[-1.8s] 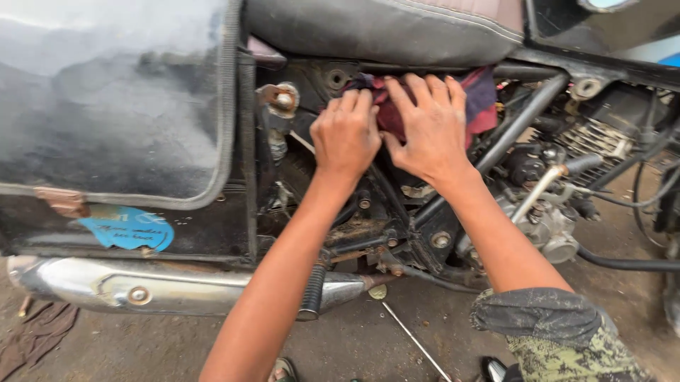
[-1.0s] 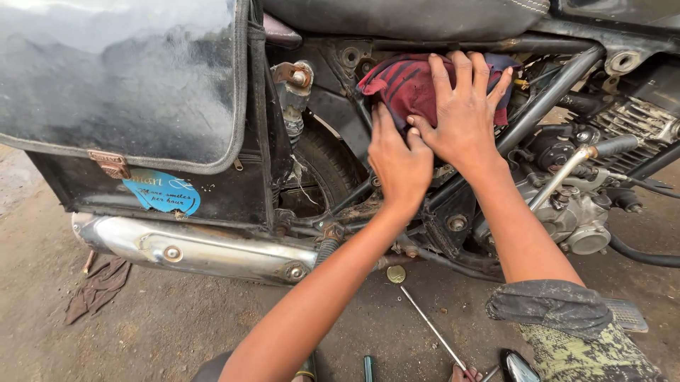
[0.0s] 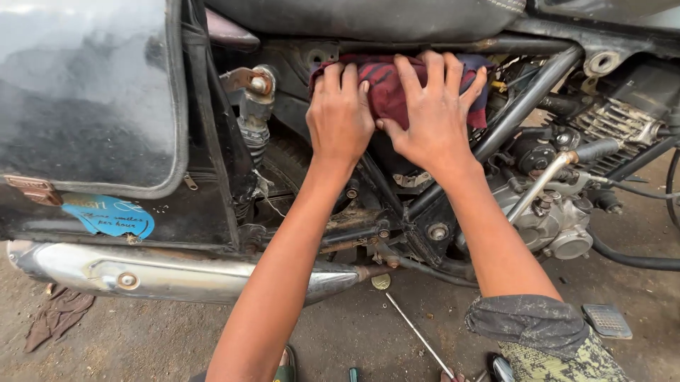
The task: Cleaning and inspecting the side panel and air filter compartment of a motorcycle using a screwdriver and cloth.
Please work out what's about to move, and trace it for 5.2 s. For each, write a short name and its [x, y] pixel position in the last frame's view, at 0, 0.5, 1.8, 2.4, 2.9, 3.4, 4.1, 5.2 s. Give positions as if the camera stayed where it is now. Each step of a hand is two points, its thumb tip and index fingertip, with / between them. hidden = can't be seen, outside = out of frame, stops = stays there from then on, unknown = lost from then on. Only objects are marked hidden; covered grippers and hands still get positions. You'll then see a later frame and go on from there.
red and navy striped cloth: [395, 90] [389, 104] [406, 99] [422, 99] [429, 88] [457, 119] [448, 190] [444, 84]
left hand: [366, 86]/[354, 65] [370, 128]/[321, 95] [401, 177]/[362, 145] [402, 179]/[396, 178] [417, 201]/[414, 200] [477, 263]/[472, 255] [433, 199]/[443, 198] [402, 94]/[393, 56]
right hand: [386, 128]/[401, 58] [394, 97]/[407, 67] [336, 111]/[334, 85] [349, 135]/[341, 102] [352, 138]/[342, 82] [393, 181]/[384, 136] [459, 211]/[460, 197] [410, 95]/[433, 62]

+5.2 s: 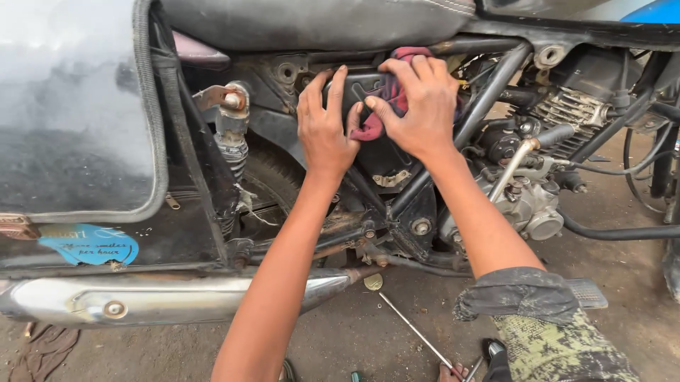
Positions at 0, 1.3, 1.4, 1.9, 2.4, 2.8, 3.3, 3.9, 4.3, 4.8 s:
red and navy striped cloth: [398, 90] [402, 197] [454, 173] [385, 255] [423, 210] [506, 58] [483, 39] [459, 41] [335, 66] [295, 71]
left hand: [358, 104]/[342, 67] [375, 136]/[372, 78] [375, 137]/[373, 79] [409, 196]/[411, 164] [421, 205]/[420, 191] [368, 158]/[370, 148] [353, 171]/[355, 164] [340, 167]/[338, 158] [326, 155]/[311, 149] [306, 150]/[285, 143]
right hand: [366, 104]/[385, 68] [415, 211]/[415, 201] [468, 180]/[476, 166] [399, 226]/[396, 215] [420, 218]/[432, 192] [461, 88]/[486, 49] [425, 52]/[459, 23] [406, 60]/[419, 50] [280, 103]/[278, 63] [277, 111]/[267, 71]

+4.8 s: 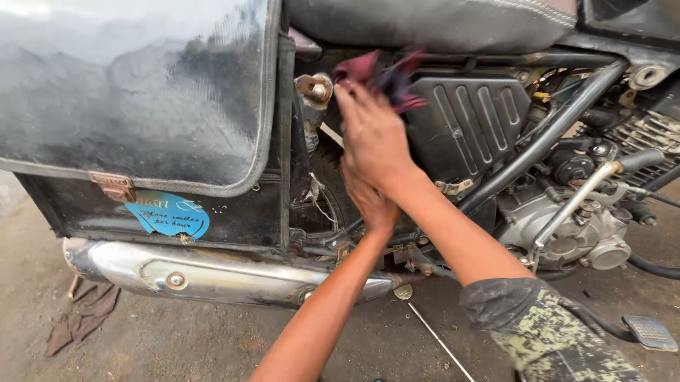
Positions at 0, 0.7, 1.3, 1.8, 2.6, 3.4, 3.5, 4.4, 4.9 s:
red and navy striped cloth: [380, 79] [439, 201] [457, 202] [500, 270] [602, 229] outside outside [587, 341] [575, 335]
black and blue motorcycle side panel: outside outside outside outside [648, 299] outside outside outside outside
left hand: [383, 156]/[361, 148] [363, 177]/[371, 174] [376, 184]/[381, 178] [374, 178]/[371, 162] [498, 259]/[494, 240] outside outside [428, 271]/[438, 262] [469, 251]/[487, 250]
right hand: [356, 116]/[353, 77] [436, 208]/[420, 192] [432, 226]/[434, 195] [507, 266]/[499, 257] [554, 274]/[593, 229] outside outside [620, 311]/[626, 299] [560, 332]/[598, 343]

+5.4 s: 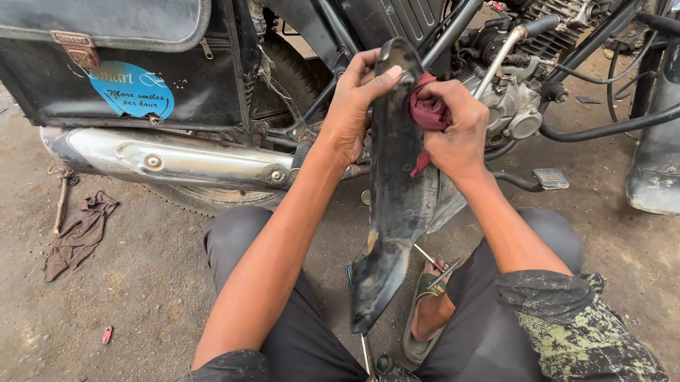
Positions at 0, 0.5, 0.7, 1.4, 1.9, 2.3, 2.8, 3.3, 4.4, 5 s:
red and navy striped cloth: [427, 111] [399, 141] [399, 151] [374, 195] [385, 166] [348, 240] [356, 210] [513, 109] [475, 124] [474, 192]
black and blue motorcycle side panel: [398, 186] [343, 240] [341, 240] [341, 237] [344, 235] [336, 195] [328, 237] [323, 104] [352, 79] [405, 207]
left hand: [391, 68]/[387, 59] [386, 59]/[410, 41] [382, 73]/[402, 67] [392, 95]/[399, 92] [396, 82]/[401, 79] [348, 56]/[360, 29] [399, 109]/[375, 80] [236, 36]/[234, 21] [256, 43]/[253, 14] [348, 130]/[348, 117]
right hand: [426, 112]/[425, 94] [381, 142]/[400, 125] [391, 150]/[394, 128] [373, 209]/[362, 194] [382, 196]/[368, 179] [346, 243]/[336, 232] [343, 182]/[339, 165] [507, 93]/[518, 85] [468, 113]/[475, 97] [466, 189]/[467, 171]

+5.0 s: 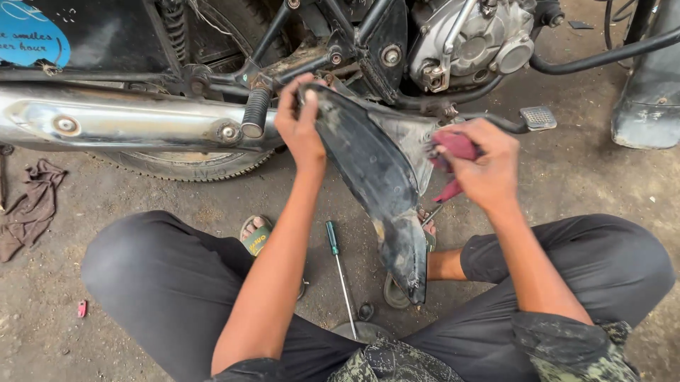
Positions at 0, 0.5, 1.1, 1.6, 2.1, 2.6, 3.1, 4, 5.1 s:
red and navy striped cloth: [452, 154] [533, 151] [352, 163] [381, 157] [350, 138] [351, 141] [428, 115] [411, 114] [473, 111]
black and blue motorcycle side panel: [377, 175] [426, 229] [406, 240] [395, 237] [399, 233] [397, 238] [400, 229] [400, 237] [400, 238]
left hand: [311, 92]/[310, 77] [350, 117]/[355, 101] [312, 108]/[338, 102] [304, 111]/[329, 103] [309, 106]/[342, 105] [326, 104]/[353, 107] [338, 106]/[361, 109] [345, 110]/[364, 114] [337, 117]/[360, 115]
right hand: [444, 151]/[443, 132] [525, 134]/[535, 107] [358, 171]/[344, 151] [376, 145]/[364, 125] [362, 146]/[342, 129] [356, 143]/[347, 115] [432, 75]/[435, 76] [443, 62]/[438, 53] [499, 38]/[498, 22]

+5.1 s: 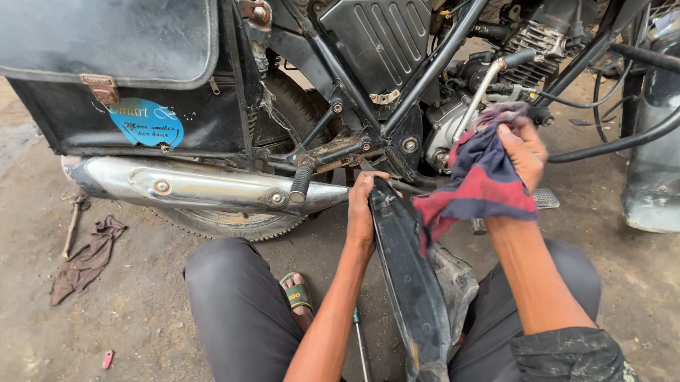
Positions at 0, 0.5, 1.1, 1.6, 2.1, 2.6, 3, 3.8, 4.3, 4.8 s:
red and navy striped cloth: [483, 180] [417, 245] [407, 229] [395, 220] [427, 207] [400, 211] [390, 239] [381, 201] [398, 255] [381, 260]
black and blue motorcycle side panel: [420, 286] [432, 305] [435, 300] [433, 302] [433, 290] [433, 293] [441, 299] [442, 296] [443, 284] [385, 224]
left hand: [368, 178]/[387, 177] [373, 180]/[394, 186] [374, 180]/[393, 179] [359, 179]/[382, 182] [357, 177]/[380, 179] [358, 176]/[382, 178] [364, 175]/[389, 179] [349, 178]/[386, 166] [356, 179]/[390, 180] [288, 139]/[336, 139]
right hand: [502, 127]/[501, 115] [384, 195]/[396, 191] [393, 201]/[388, 176] [406, 266]/[388, 248] [437, 183]/[433, 174] [395, 217]/[396, 205] [392, 252]/[380, 217] [389, 216]/[385, 191] [393, 276]/[392, 255] [386, 281]/[377, 266]

